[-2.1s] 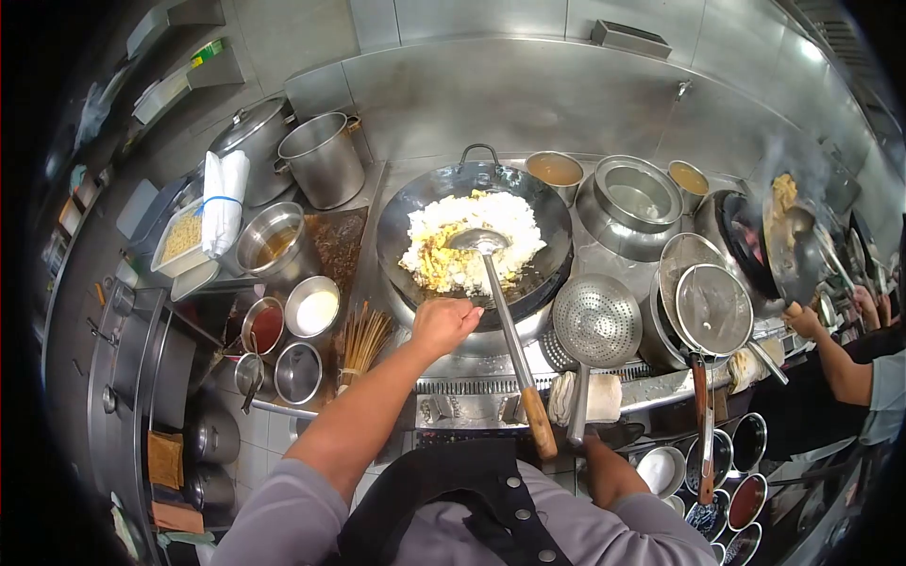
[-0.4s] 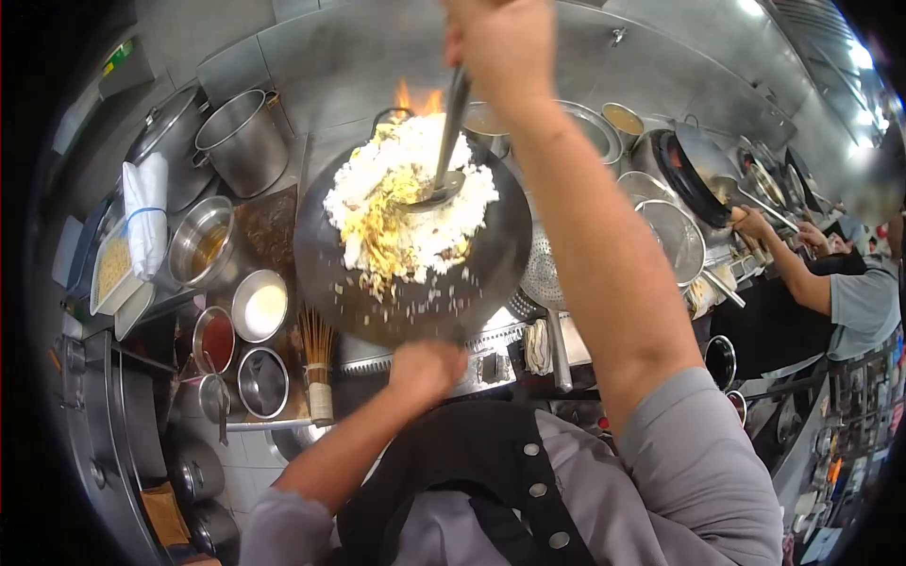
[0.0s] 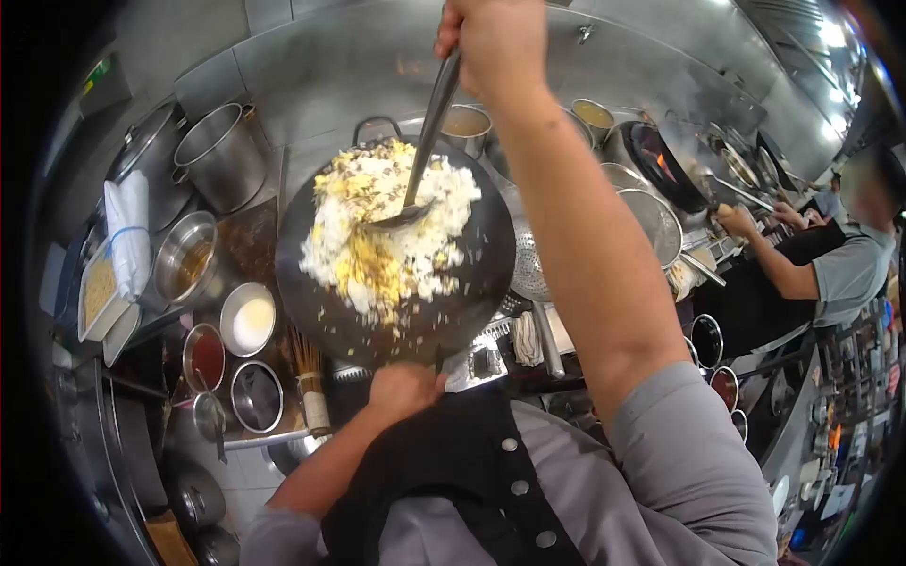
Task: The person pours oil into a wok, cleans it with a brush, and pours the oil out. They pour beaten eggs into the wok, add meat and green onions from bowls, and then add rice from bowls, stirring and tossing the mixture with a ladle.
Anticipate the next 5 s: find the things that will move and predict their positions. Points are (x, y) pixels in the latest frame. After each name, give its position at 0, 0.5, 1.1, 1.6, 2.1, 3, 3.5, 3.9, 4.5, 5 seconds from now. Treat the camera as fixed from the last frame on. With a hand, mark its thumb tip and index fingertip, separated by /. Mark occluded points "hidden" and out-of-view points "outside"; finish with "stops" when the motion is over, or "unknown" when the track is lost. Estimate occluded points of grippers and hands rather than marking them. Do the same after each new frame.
large black wok: (396, 250) (389, 245) (383, 226) (389, 249) (383, 244) (377, 238) (376, 228) (383, 204) (376, 201) (376, 199)
steel ladle with wooden handle: (430, 134) (436, 137) (424, 160) (432, 123) (430, 123) (428, 154) (415, 173) (456, 35) (407, 144) (403, 107)
left hand: (446, 356)/(422, 365) (431, 359)/(407, 365) (432, 331)/(411, 339) (435, 369)/(414, 375) (426, 361)/(403, 367) (422, 326)/(400, 335) (427, 315)/(405, 326) (410, 277)/(395, 286) stops
right hand: outside/(441, 8) outside (398, 45)/(421, 61) outside outside (343, 54)/(378, 30) (369, 50)/(389, 74) unknown

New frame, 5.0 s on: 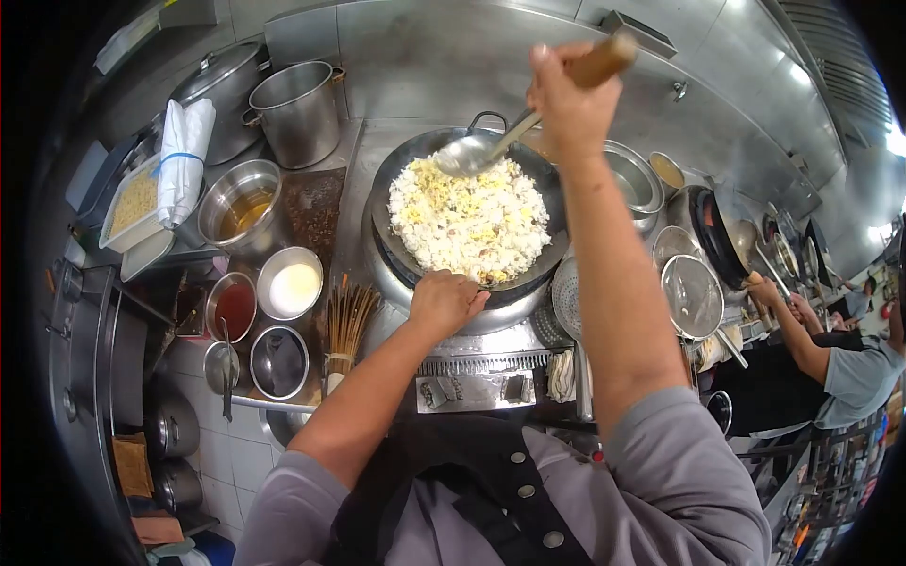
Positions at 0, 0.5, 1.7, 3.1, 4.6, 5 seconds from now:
large black wok: (470, 209) (470, 211) (478, 216) (464, 228) (464, 253) (464, 247)
steel ladle with wooden handle: (521, 127) (523, 138) (623, 221) (539, 219) (588, 185) (558, 207)
left hand: (485, 292)/(465, 295) (486, 295)/(464, 298) (487, 294)/(464, 299) (489, 323)/(466, 329) (465, 355)/(435, 360) (468, 352)/(441, 354)
right hand: (531, 45)/(547, 60) (537, 37)/(552, 52) (661, 141)/(671, 154) (557, 114)/(575, 133) (616, 14)/(621, 55) (580, 37)/(598, 75)

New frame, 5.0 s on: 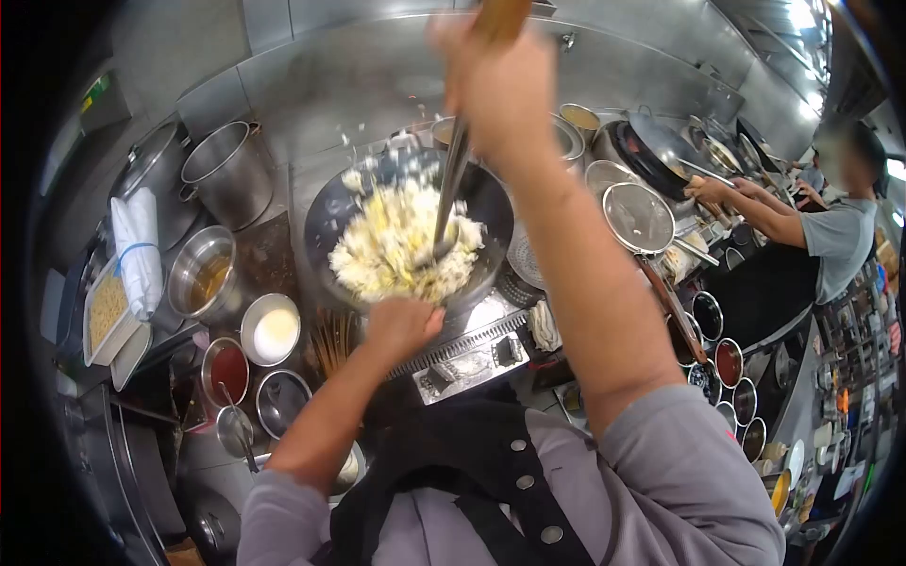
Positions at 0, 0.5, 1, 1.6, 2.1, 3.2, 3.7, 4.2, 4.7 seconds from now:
large black wok: (409, 231) (398, 224) (407, 246) (406, 225) (409, 200) (397, 199) (402, 197) stops
steel ladle with wooden handle: (459, 149) (435, 188) (453, 139) (443, 181) (489, 34) (425, 145) (418, 105) (426, 114) (439, 150)
left hand: (444, 320)/(422, 332) (447, 312)/(427, 324) (449, 348)/(428, 359) (447, 314)/(426, 324) (437, 267)/(423, 276) stops
right hand: (434, 25)/(456, 46) (419, 80)/(434, 101) (441, 48)/(457, 66) (431, 62)/(447, 78) outside (420, 79)/(434, 85) (423, 48)/(435, 56) (415, 47)/(434, 51) (444, 78)/(458, 84)

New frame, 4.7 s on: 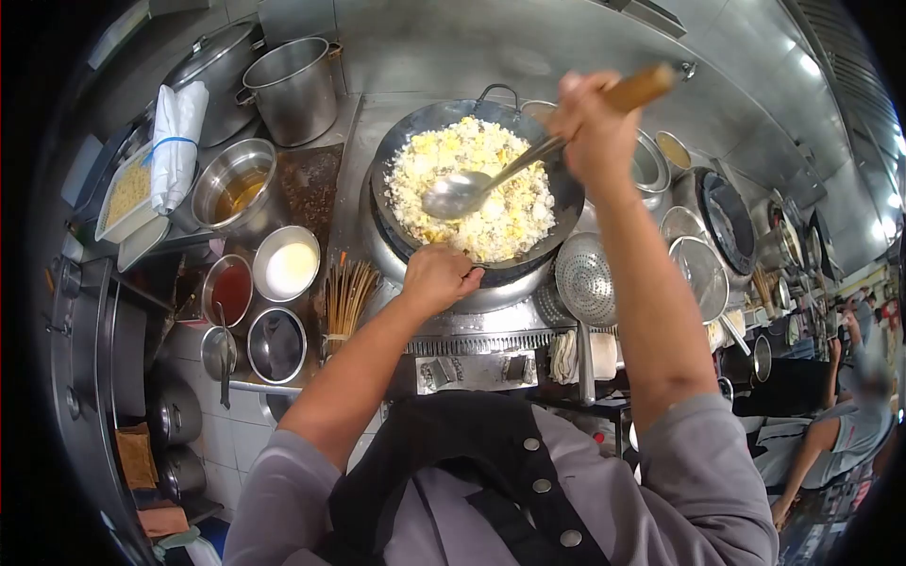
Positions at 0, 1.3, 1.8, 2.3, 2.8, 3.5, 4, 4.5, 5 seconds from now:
large black wok: (476, 185) (480, 181) (492, 182) (504, 188) (471, 189) (479, 183) (477, 180) (478, 182) (465, 203)
steel ladle with wooden handle: (535, 154) (581, 133) (652, 155) (661, 197) (525, 182) (593, 165) (557, 110) (559, 159) (537, 209)
left hand: (478, 273)/(457, 276) (479, 270)/(455, 273) (481, 271)/(458, 273) (490, 270)/(468, 274) (471, 282)/(467, 268) (484, 268)/(462, 274) (482, 269)/(457, 273) (486, 268)/(461, 271) (494, 303)/(465, 310)
right hand: (571, 68)/(585, 82) (612, 75)/(622, 91) (700, 84)/(704, 98) (701, 124)/(706, 139) (538, 86)/(562, 102) (597, 74)/(611, 94) (570, 25)/(582, 41) (576, 72)/(591, 86) (565, 92)/(577, 113)

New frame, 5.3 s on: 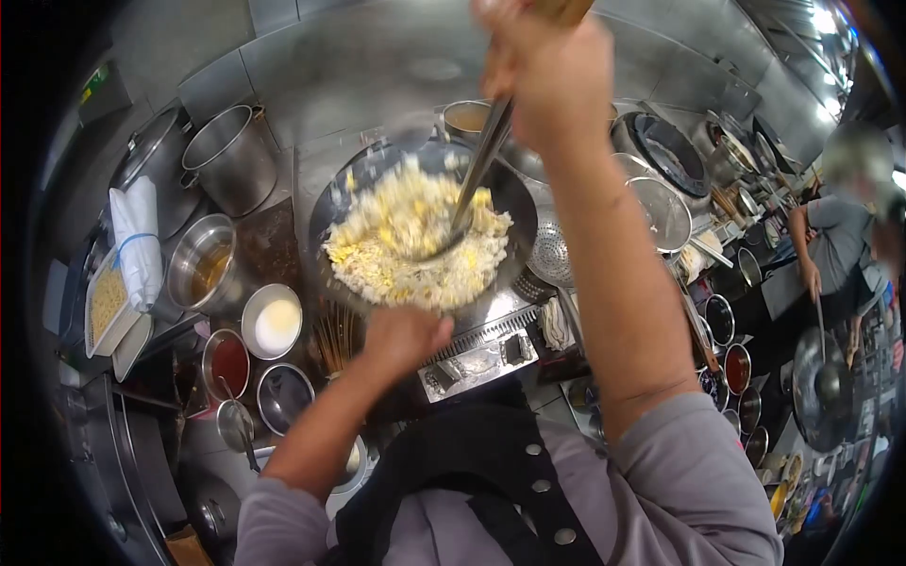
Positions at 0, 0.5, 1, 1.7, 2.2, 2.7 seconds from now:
large black wok: (422, 226) (412, 211) (411, 217) (410, 215) (417, 187) (407, 184)
steel ladle with wooden handle: (488, 141) (456, 205) (456, 171) (456, 167) (495, 24) (424, 141)
left hand: (452, 323)/(428, 335) (451, 307)/(427, 317) (456, 330)/(433, 338) (454, 308)/(430, 318) (441, 269)/(425, 275) (440, 263)/(421, 271)
right hand: (464, 26)/(483, 43) (447, 77)/(464, 94) (445, 63)/(461, 73) (443, 37)/(465, 50) outside (418, 67)/(432, 73)

